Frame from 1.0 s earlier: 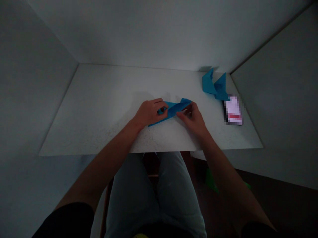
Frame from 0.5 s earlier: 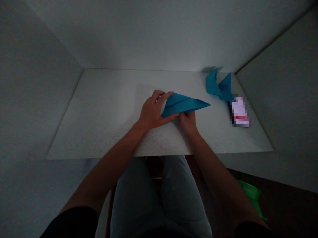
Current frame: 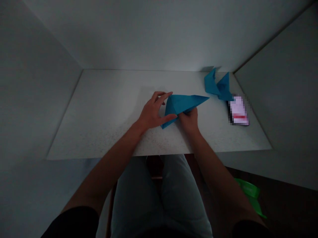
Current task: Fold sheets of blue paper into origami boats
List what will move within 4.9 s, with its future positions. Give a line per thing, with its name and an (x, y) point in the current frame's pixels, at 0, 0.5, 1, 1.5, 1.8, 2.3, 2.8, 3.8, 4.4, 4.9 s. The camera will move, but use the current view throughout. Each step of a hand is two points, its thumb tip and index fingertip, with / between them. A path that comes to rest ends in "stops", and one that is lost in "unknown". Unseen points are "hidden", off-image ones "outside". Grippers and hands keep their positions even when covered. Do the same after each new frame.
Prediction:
blue origami paper boat: (181, 106) (172, 108) (172, 115) (178, 117) (178, 120) (183, 115) (179, 107) (172, 102) (171, 99) (173, 108)
left hand: (176, 117)/(174, 93) (163, 104)/(169, 97) (162, 115)/(168, 106) (170, 107)/(173, 97) (170, 105)/(173, 106) (170, 105)/(170, 105) (174, 112)/(174, 97) (165, 102)/(163, 100) (166, 105)/(164, 94) (175, 122)/(170, 110)
right hand: (174, 107)/(175, 106) (178, 110)/(175, 98) (182, 119)/(178, 109) (186, 114)/(182, 108) (184, 116)/(182, 111) (186, 111)/(186, 112) (189, 109)/(186, 107) (179, 103)/(178, 102) (176, 104)/(179, 91) (175, 104)/(177, 93)

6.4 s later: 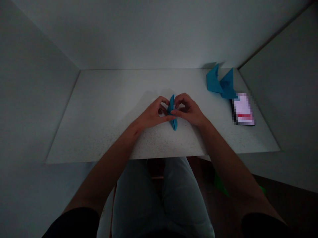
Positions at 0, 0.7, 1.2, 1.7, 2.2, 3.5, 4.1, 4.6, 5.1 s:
blue origami paper boat: (172, 112) (172, 110) (171, 109) (171, 108) (171, 107) (170, 94) (171, 102) (169, 99) (166, 103)
left hand: (175, 118)/(168, 105) (172, 117)/(166, 105) (172, 116)/(166, 104) (173, 115)/(167, 103) (165, 110)/(166, 99) (152, 87)/(149, 93) (169, 100)/(162, 99) (141, 82)/(153, 93) (140, 81)/(153, 94)
right hand: (171, 114)/(175, 105) (171, 112)/(174, 99) (171, 114)/(172, 99) (173, 110)/(172, 98) (175, 108)/(173, 97) (188, 92)/(190, 95) (177, 103)/(183, 98) (192, 91)/(180, 100) (176, 111)/(180, 104)

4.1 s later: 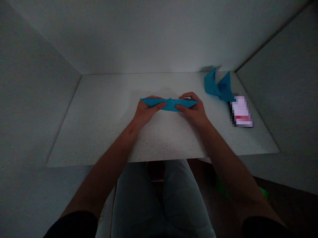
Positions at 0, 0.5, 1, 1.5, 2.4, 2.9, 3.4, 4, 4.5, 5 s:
blue origami paper boat: (169, 104) (167, 102) (165, 106) (194, 101) (214, 96) stops
blue origami paper sheet: (226, 88) (226, 88) (226, 88) (226, 88) (226, 88) (229, 87) (174, 62) (153, 94) (157, 94) (160, 93)
left hand: (167, 103)/(162, 102) (140, 86)/(153, 97) (140, 85)/(152, 97) (147, 93)/(152, 88) (153, 92)/(155, 94) (156, 94)/(157, 97) (149, 92)/(154, 90) (140, 82)/(135, 71) (150, 96)/(149, 97) (154, 98)/(152, 91)
right hand: (176, 106)/(182, 101) (190, 94)/(179, 103) (175, 113)/(179, 107) (200, 119)/(195, 119) (234, 113)/(232, 110) (239, 93)/(237, 92) (183, 87)/(179, 87) (159, 101)/(154, 103) (165, 93)/(160, 89) (168, 89)/(166, 81)

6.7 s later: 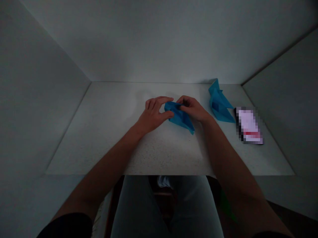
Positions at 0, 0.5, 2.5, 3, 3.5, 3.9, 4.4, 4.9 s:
blue origami paper sheet: (179, 116) (173, 105) (171, 108) (165, 96) (167, 104) (136, 122) (104, 138) (81, 142)
left hand: (171, 114)/(171, 113) (168, 110)/(162, 109) (158, 96)/(155, 99) (141, 88)/(140, 91) (138, 91)/(135, 94) (152, 110)/(140, 104) (129, 133)/(123, 120) (114, 124)/(101, 117)
right hand: (176, 108)/(177, 105) (179, 99)/(180, 97) (192, 87)/(193, 94) (202, 83)/(197, 91) (198, 84)/(197, 91) (188, 87)/(187, 94) (186, 85)/(185, 94) (185, 92)/(184, 95)

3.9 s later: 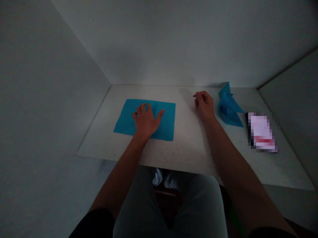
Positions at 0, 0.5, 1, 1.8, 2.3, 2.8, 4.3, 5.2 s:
blue origami paper boat: (229, 114) (229, 114) (229, 114) (229, 114) (229, 114) (214, 76) (183, 114) (184, 106)
blue origami paper sheet: (146, 119) (121, 130) (105, 132) (106, 133) (115, 128) stops
left hand: (161, 110)/(151, 104) (140, 130)/(135, 118) (128, 121)/(117, 114) (132, 114)/(121, 111) (227, 109)/(230, 108) (207, 88)/(207, 87) (180, 105)/(176, 104) (178, 100)/(174, 102)
right hand: (196, 90)/(195, 97) (195, 89)/(194, 97) (194, 95)/(192, 98) (192, 91)/(191, 98) (189, 96)/(188, 92) (188, 96)/(186, 100) (182, 105)/(185, 102) (197, 91)/(197, 100)

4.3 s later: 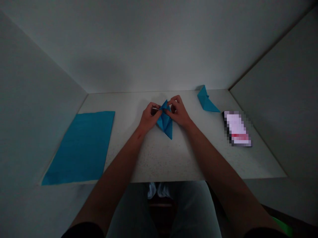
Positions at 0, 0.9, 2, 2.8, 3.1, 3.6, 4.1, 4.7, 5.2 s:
blue origami paper boat: (165, 119) (166, 111) (165, 109) (162, 112) (164, 113) (162, 116) (159, 109) (168, 104) (163, 104)
left hand: (162, 111)/(158, 109) (160, 105)/(156, 107) (160, 107)/(157, 98) (154, 103)/(155, 100) (154, 104)/(153, 103) (159, 104)/(157, 105) (136, 101)/(138, 102) (160, 107)/(150, 100) (157, 108)/(150, 104)
right hand: (164, 111)/(166, 107) (175, 96)/(177, 104) (163, 107)/(164, 109) (166, 105)/(168, 101) (166, 103)/(165, 104) (162, 110)/(164, 108) (169, 100)/(172, 100) (175, 96)/(177, 96) (171, 100)/(175, 99)

